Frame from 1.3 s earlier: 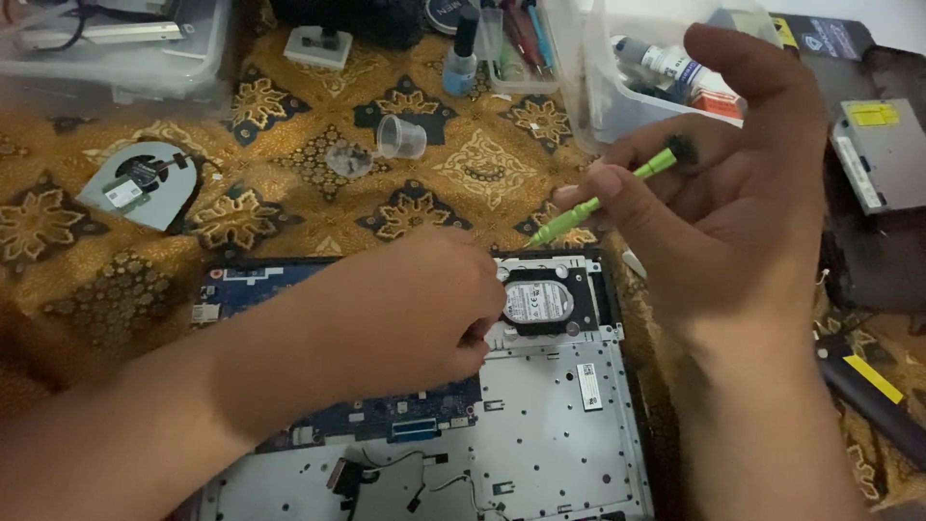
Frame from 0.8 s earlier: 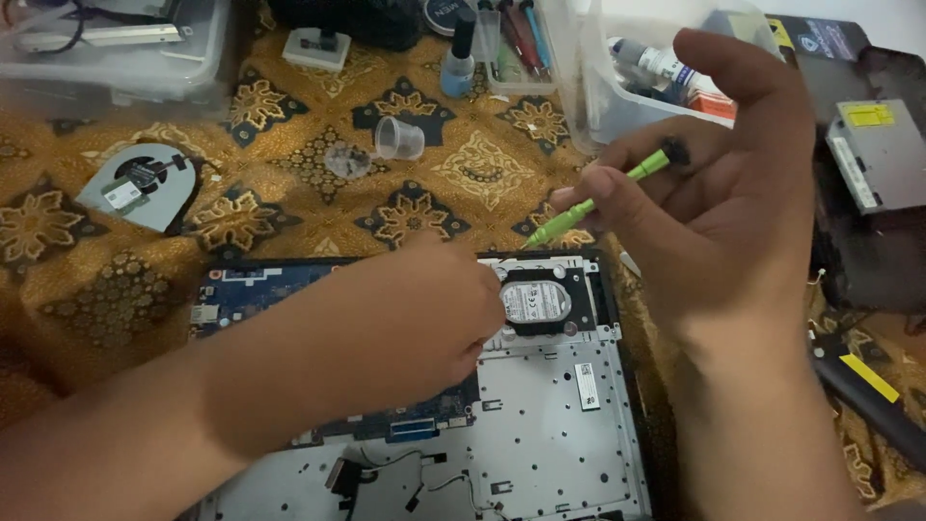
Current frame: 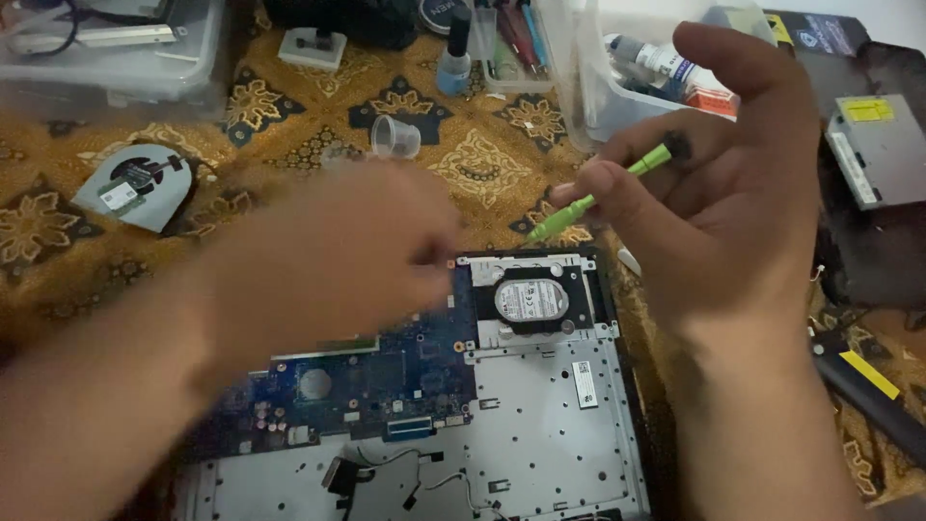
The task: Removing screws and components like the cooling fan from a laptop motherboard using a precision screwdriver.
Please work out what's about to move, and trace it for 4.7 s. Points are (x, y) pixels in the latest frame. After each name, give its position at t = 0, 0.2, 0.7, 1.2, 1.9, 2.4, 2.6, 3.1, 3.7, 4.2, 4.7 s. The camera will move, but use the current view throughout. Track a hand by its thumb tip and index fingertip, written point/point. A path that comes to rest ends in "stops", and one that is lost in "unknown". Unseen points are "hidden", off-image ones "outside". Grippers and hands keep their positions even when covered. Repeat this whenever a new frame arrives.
green precision screwdriver: (600, 192) (599, 193) (621, 204) (692, 182) (663, 209) (673, 227) (671, 236) (652, 231) (650, 237) (652, 232) (656, 228)
left hand: (441, 260)/(412, 303) (348, 148)/(336, 171) (334, 108)/(337, 99) (317, 343)/(312, 289) (605, 351)/(582, 269) (593, 348)/(527, 319) (592, 347)/(540, 304) (616, 261)/(623, 270) (664, 262)/(644, 247) (663, 267)/(641, 258) (663, 275)/(660, 250)
right hand: (597, 166)/(686, 50) (601, 164)/(680, 55) (622, 137)/(621, 114) (757, 114)/(727, 113) (658, 224)/(665, 169) (670, 237)/(673, 191) (670, 243)/(658, 198) (686, 228)/(652, 190) (671, 238)/(668, 231) (667, 228)/(650, 219) (644, 244)/(647, 226)

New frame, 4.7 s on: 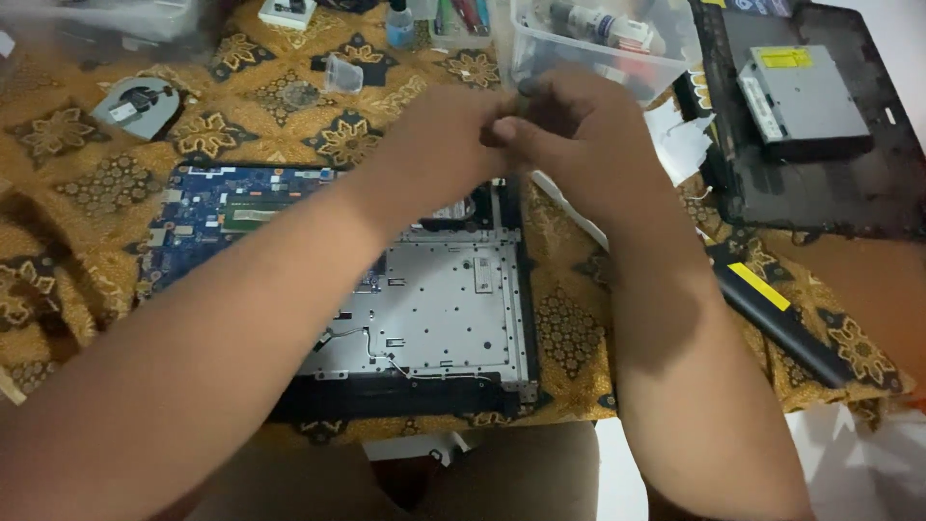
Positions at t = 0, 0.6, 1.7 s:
left hand: (526, 156)/(531, 141) (544, 156)/(532, 158) (524, 159)/(485, 159)
right hand: (501, 123)/(514, 117) (523, 116)/(525, 80) (510, 125)/(519, 131)

